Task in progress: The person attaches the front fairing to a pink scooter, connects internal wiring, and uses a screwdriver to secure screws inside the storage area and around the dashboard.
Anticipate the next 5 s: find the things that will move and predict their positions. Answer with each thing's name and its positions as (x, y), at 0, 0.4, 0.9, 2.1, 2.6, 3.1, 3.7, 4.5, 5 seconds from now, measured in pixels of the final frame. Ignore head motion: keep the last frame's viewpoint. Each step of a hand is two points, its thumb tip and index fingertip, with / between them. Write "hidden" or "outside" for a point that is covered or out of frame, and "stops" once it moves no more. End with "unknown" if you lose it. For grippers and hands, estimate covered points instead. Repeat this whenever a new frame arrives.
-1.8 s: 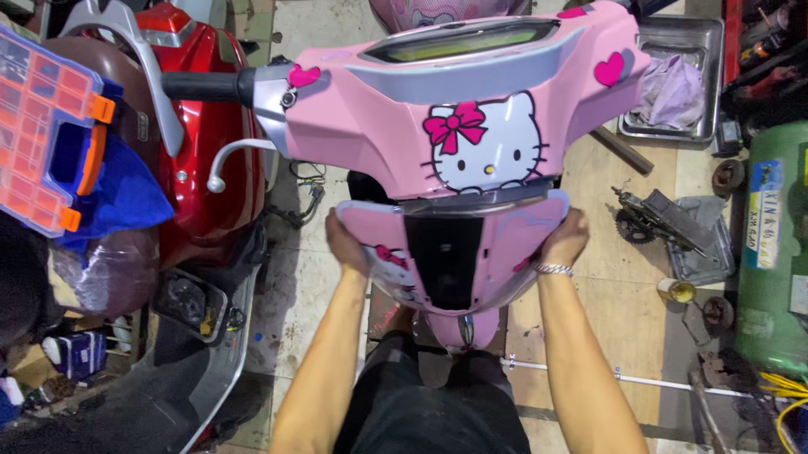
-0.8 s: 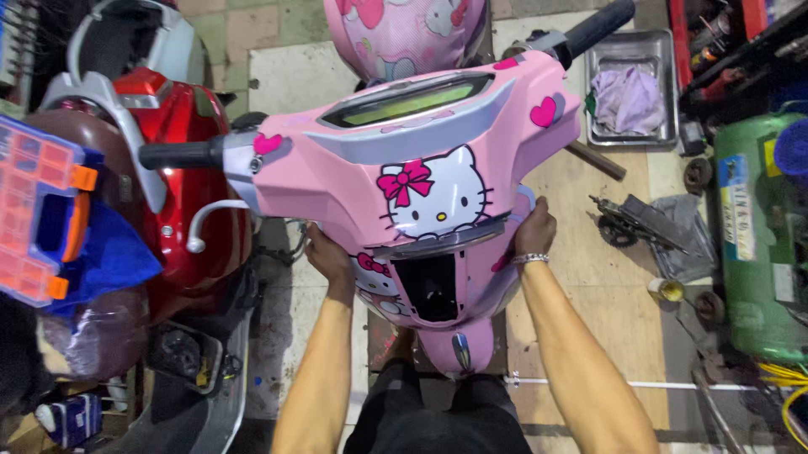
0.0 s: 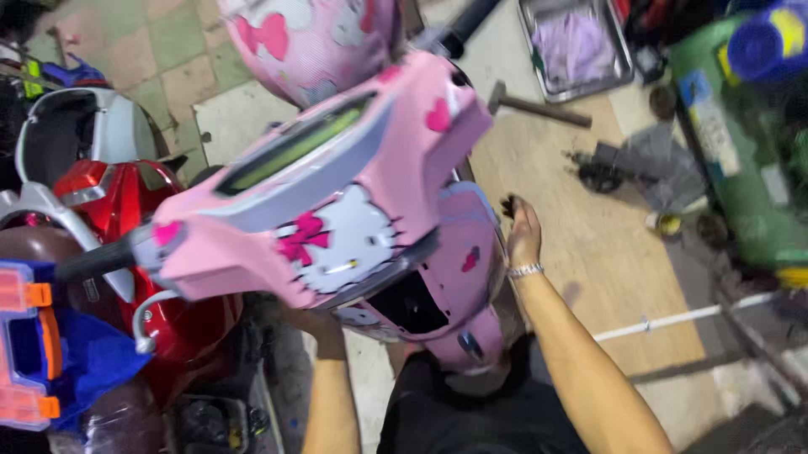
pink front fairing panel: (417, 290) (378, 411) outside (394, 252) (381, 215) (369, 236) (361, 274) (358, 245) (354, 239)
left hand: (305, 285)/(300, 275) (474, 418)/(489, 418) (516, 438)/(525, 433) (358, 295)/(370, 300) (335, 236)/(351, 230) (359, 228)/(365, 228) (350, 211)/(354, 213) (363, 193)/(369, 206) (353, 208)/(357, 204)
right hand: (523, 202)/(508, 196) (502, 303)/(483, 304) (503, 308)/(488, 301) (327, 313)/(314, 276) (294, 294)/(283, 267) (260, 266)/(263, 244) (307, 288)/(312, 266) (334, 278)/(336, 253) (344, 272)/(344, 249)

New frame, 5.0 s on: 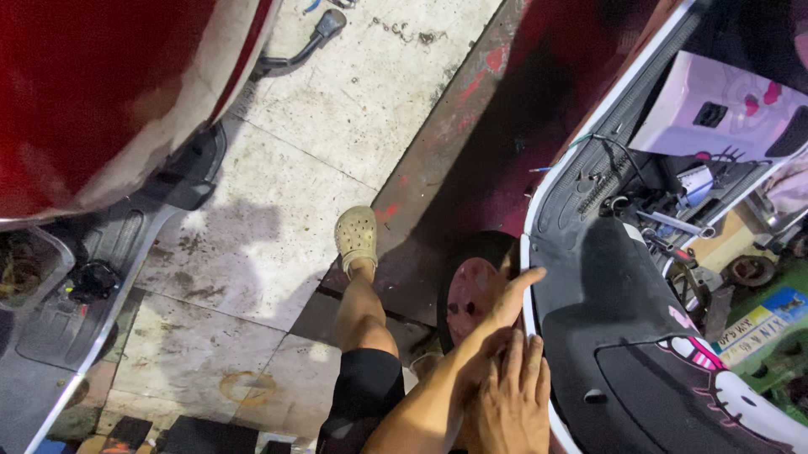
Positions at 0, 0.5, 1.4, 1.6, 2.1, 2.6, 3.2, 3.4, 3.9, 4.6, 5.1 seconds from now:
pink front fairing panel: (520, 330) (522, 335) (514, 343) (514, 344) (565, 398) outside outside outside outside hidden outside
left hand: (540, 266)/(530, 243) (524, 244)/(522, 230) (517, 247)/(503, 233) (526, 260)/(517, 267) (506, 269)/(512, 267) (637, 351)/(648, 291) (653, 423)/(722, 380) outside outside unknown
right hand: (483, 384)/(497, 338) (482, 381)/(508, 338) (465, 403)/(488, 348) (468, 409)/(494, 354) (494, 383)/(506, 364) (630, 393)/(666, 385) outside outside outside outside outside

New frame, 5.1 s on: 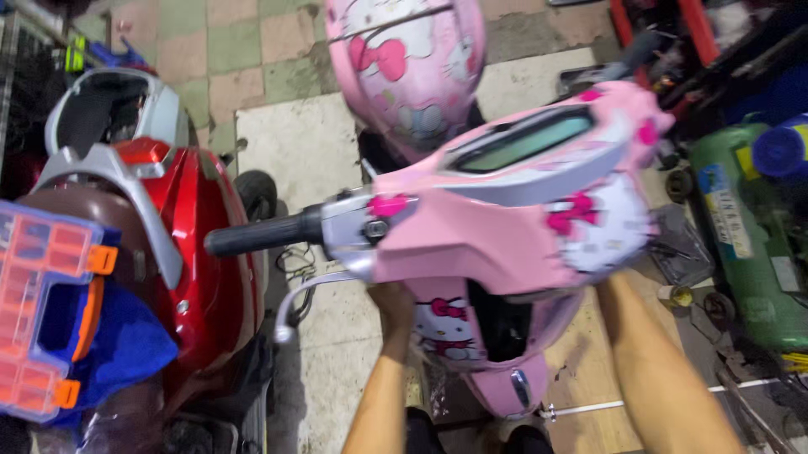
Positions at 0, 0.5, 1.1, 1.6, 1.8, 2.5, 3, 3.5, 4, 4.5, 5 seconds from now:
pink front fairing panel: (492, 324) (613, 299) (753, 317) hidden hidden hidden hidden hidden hidden hidden hidden
black-handled screwdriver: hidden hidden hidden hidden hidden hidden hidden (509, 218) (505, 221) (491, 221) (544, 215)
pink scooter handlebar with dashboard: (537, 183) (537, 183) (537, 183) (495, 225) (412, 283) hidden hidden hidden hidden hidden (448, 262)
left hand: (391, 274)/(392, 271) (525, 321)/(492, 320) (793, 100)/(763, 103) (764, 128)/(769, 134) (746, 254)/(736, 248) (546, 242)/(545, 248) (470, 237)/(465, 240) (474, 240)/(466, 244) (482, 239)/(477, 247) (456, 253)/(456, 257) (558, 233)/(550, 238)
right hand: (586, 215)/(585, 216) (703, 368)/(692, 360) (746, 277)/(728, 278) (645, 188)/(636, 192) (612, 170)/(605, 174) (528, 230)/(514, 229) (492, 243)/(483, 245) (514, 215)/(510, 211) (510, 220)/(509, 217) (497, 229)/(490, 226) (547, 208)/(532, 213)

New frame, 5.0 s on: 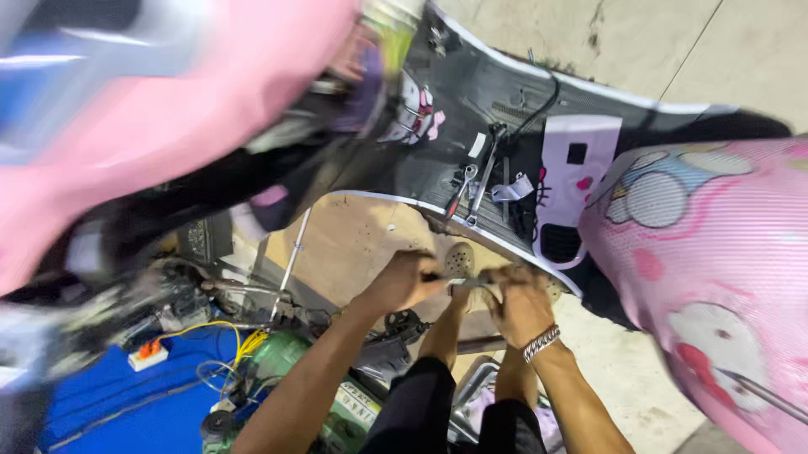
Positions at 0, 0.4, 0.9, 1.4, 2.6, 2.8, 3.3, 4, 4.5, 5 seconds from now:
black-handled screwdriver: (477, 281) (432, 331) (428, 295) (453, 269) (391, 153) (357, 147) (362, 141) (352, 128) (359, 128) (383, 171)
left hand: (441, 282)/(442, 269) (362, 273)/(371, 250) (340, 254)/(369, 240) (361, 233)/(379, 217) (350, 156)/(313, 117) (350, 153)/(309, 115) (332, 150)/(303, 114) (321, 149)/(271, 102) (323, 177)/(318, 166) (346, 146)/(351, 138)
right hand: (485, 291)/(490, 266) (447, 365)/(453, 343) (468, 323)/(471, 327) (474, 291)/(471, 293) (356, 145)/(369, 150) (342, 160)/(377, 136) (341, 133)/(382, 146) (316, 121)/(353, 121) (332, 126)/(372, 132) (363, 185)/(397, 143)

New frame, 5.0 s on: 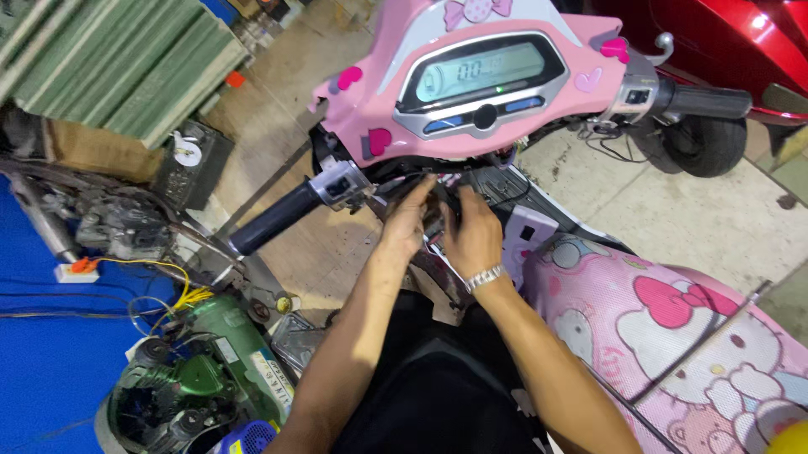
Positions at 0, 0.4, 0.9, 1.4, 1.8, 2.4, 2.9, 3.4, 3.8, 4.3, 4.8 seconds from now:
black-handled screwdriver: (444, 198) (445, 197) (437, 196) (442, 194) (441, 192) (448, 189) (444, 189) (445, 191) (439, 185) (468, 218) (482, 294)
left hand: (429, 179)/(430, 176) (431, 178)/(427, 175) (432, 178)/(430, 176) (431, 178)/(430, 176) (431, 175)/(434, 173) (435, 172)/(433, 173) (431, 171)/(433, 175) (436, 178)/(436, 176) (431, 180)/(435, 172) (453, 226)/(458, 224) (524, 211)/(528, 203)
right hand: (442, 201)/(460, 191) (437, 202)/(453, 192) (448, 189)/(455, 192) (453, 178)/(452, 193) (451, 177)/(447, 195) (448, 190)/(458, 190) (453, 176)/(454, 190) (454, 182)/(456, 196) (449, 174)/(453, 184) (471, 233)/(466, 240) (477, 298)/(479, 302)

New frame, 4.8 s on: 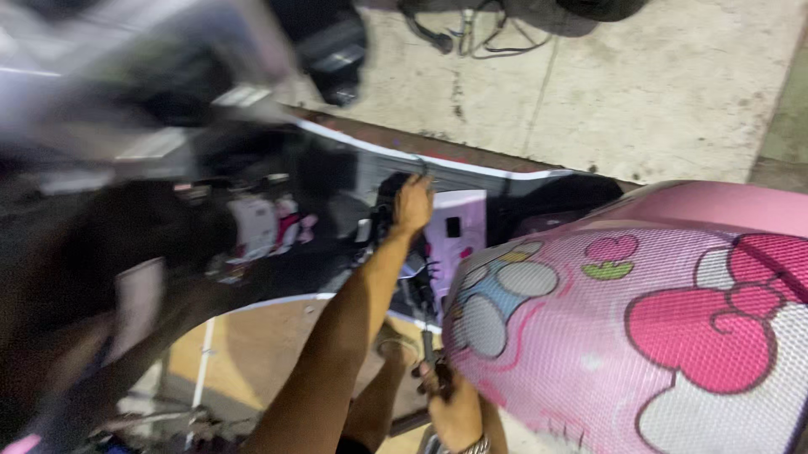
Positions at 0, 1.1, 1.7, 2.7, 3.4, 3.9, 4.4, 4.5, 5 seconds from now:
black-handled screwdriver: (429, 353) (368, 413) (340, 317) (331, 299) (329, 299) stops
left hand: (433, 193)/(431, 179) (340, 368)/(345, 359) (294, 307)/(298, 295) (285, 282)/(289, 292) (288, 285)/(289, 292) (289, 284)/(293, 293) (326, 301)/(334, 300) (326, 297)/(333, 296) (282, 294)/(284, 294)
right hand: (424, 369)/(434, 363) (368, 432)/(385, 413) (348, 328)/(350, 320) (338, 310)/(344, 300) (333, 306)/(345, 297) (335, 299)/(348, 302) (331, 294)/(342, 291) (327, 302)/(342, 294) (328, 309)/(334, 297)

